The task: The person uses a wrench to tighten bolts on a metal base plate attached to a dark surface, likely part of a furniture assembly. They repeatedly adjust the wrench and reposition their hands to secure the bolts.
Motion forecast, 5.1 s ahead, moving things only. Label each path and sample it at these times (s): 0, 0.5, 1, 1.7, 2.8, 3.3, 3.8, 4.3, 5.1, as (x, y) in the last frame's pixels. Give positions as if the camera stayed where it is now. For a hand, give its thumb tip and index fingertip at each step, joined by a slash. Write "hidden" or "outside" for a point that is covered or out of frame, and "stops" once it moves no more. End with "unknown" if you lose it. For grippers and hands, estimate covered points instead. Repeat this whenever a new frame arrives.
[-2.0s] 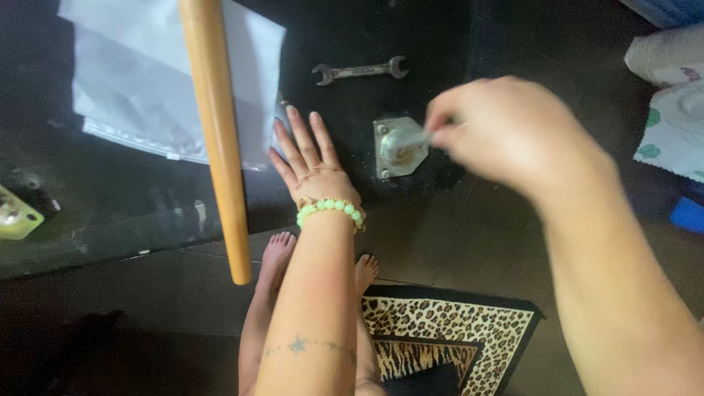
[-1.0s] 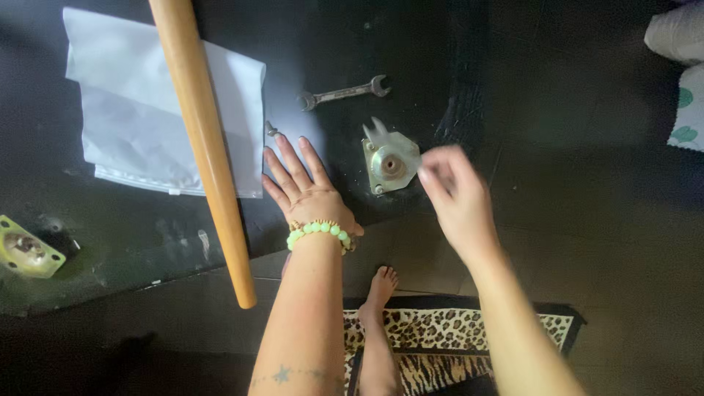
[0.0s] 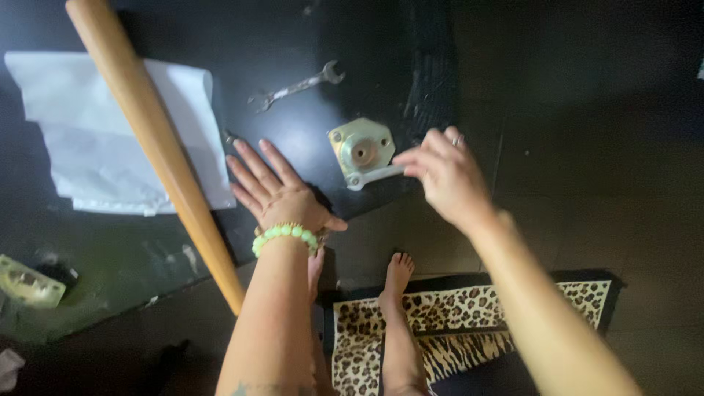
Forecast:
silver combination wrench: (398, 169) (375, 143) (354, 122) (294, 116) (302, 117) stops
dark double open-ended wrench: (297, 87) (297, 87) (297, 87) (297, 87) (408, 168) (385, 205) (390, 181) (344, 135) (385, 205)
right hand: (403, 168)/(399, 163) (377, 131)/(377, 134) (352, 101)/(341, 108) (303, 91)/(301, 74) (407, 189)/(402, 179) (381, 210)/(374, 186) (397, 185)/(380, 178) (349, 138)/(340, 135) (389, 210)/(387, 192)

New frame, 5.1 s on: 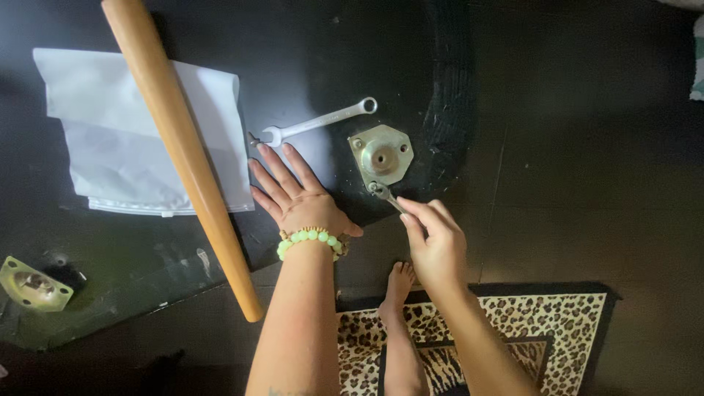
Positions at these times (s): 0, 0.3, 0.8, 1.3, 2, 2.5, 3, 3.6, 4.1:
dark double open-ended wrench: (400, 209) (402, 208) (405, 191) (403, 199) (400, 210) (398, 209) (410, 187) (386, 166) (407, 211)
right hand: (404, 215)/(402, 196) (402, 209)/(400, 193) (408, 194)/(401, 188) (385, 155)/(384, 157) (402, 215)/(400, 196) (395, 211)/(394, 194) (412, 189)/(401, 180) (398, 153)/(386, 161) (412, 220)/(404, 196)

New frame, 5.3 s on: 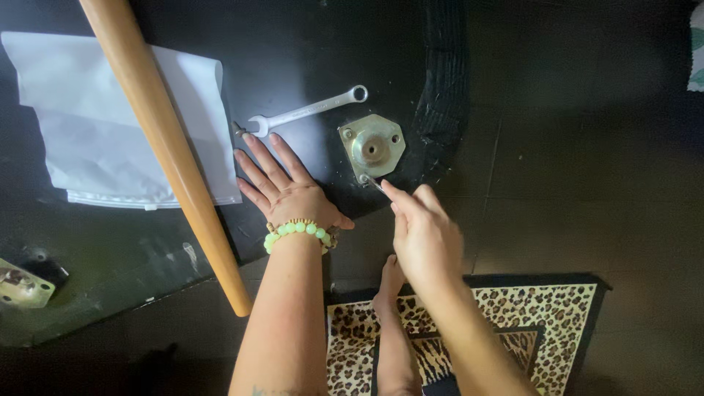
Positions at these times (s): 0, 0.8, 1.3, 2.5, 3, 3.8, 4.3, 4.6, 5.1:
dark double open-ended wrench: (387, 194) (387, 178) hidden (399, 194) (397, 188) (422, 185) (387, 213) (379, 208) (396, 179)
right hand: (395, 209)/(386, 186) (412, 186)/(381, 172) (369, 162)/(372, 163) (403, 198)/(402, 183) (403, 188)/(394, 182) (418, 195)/(416, 181) (387, 221)/(386, 196) (379, 212)/(377, 191) (401, 180)/(395, 172)

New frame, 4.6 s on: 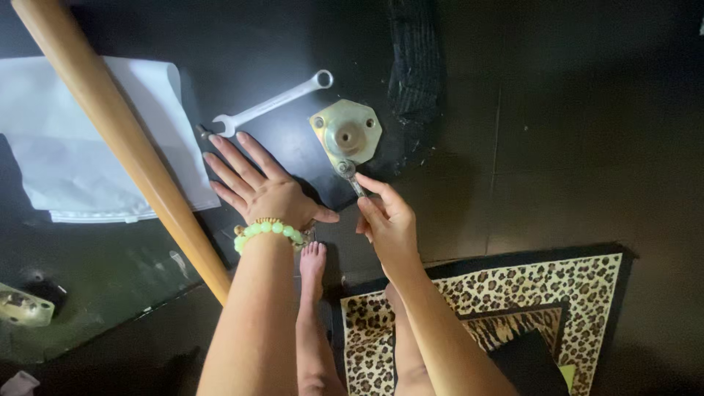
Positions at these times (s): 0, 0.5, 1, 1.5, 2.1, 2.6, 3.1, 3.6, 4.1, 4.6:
silver combination wrench: (273, 102) (273, 102) (273, 102) (273, 102) (273, 102) (273, 102) (273, 102) (273, 102) (263, 102) (385, 211)
dark double open-ended wrench: (362, 196) (374, 164) (390, 119) (379, 190) (382, 166) (370, 176) (336, 155) (301, 134) (303, 123) (303, 123)
right hand: (359, 201)/(356, 179) (375, 165)/(367, 157) (388, 121)/(382, 114) (372, 194)/(370, 180) (376, 176)/(374, 167) (366, 184)/(364, 177) (350, 168)/(349, 158) (293, 138)/(280, 127) (276, 91)/(276, 79) (387, 223)/(382, 203)

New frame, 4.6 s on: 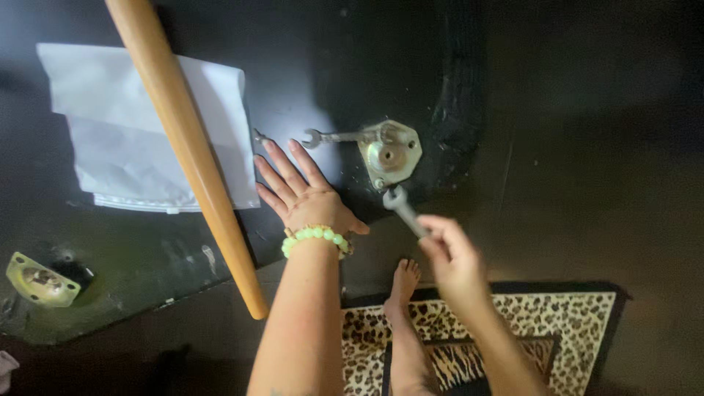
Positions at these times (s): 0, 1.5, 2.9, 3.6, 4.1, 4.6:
silver combination wrench: (420, 229) (403, 203) (622, 192) (644, 159) (611, 129) (645, 110)
left hand: (369, 229)/(281, 144) (371, 229)/(281, 145) (505, 219)/(462, 170) (602, 216)/(563, 171) (675, 186)/(621, 153) (641, 181)/(594, 158)
right hand: (423, 241)/(420, 222) (404, 209)/(406, 201) (640, 169)/(615, 193) (676, 133)/(644, 138) (632, 129)/(633, 116) (655, 121)/(669, 101)

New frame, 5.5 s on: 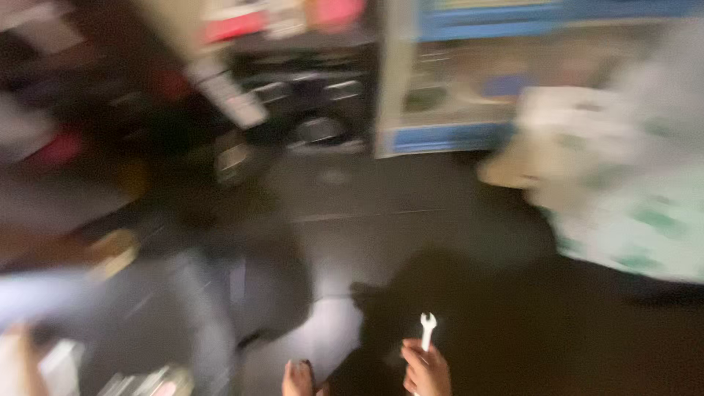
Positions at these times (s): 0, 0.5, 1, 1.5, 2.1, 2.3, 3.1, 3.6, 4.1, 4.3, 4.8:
silver combination wrench: (425, 345) (206, 347) (135, 356) (233, 380) (188, 381) (188, 391) outside outside outside outside (204, 368)
small hex-head bolt: hidden hidden hidden hidden (208, 353) (208, 353) (208, 353) (200, 358) (194, 361) (188, 366) (177, 375)
left hand: (321, 370)/(294, 340) outside/(124, 374) outside/(92, 382) outside/(91, 379) outside/(102, 370) outside/(100, 369) outside/(106, 370) stops
right hand: (401, 343)/(401, 337) (200, 354)/(203, 350) (130, 357)/(143, 353) (226, 390)/(236, 372) (185, 387)/(193, 367) (186, 395)/(194, 376) outside outside/(183, 392) outside/(184, 389) outside/(188, 389) (204, 367)/(201, 365)

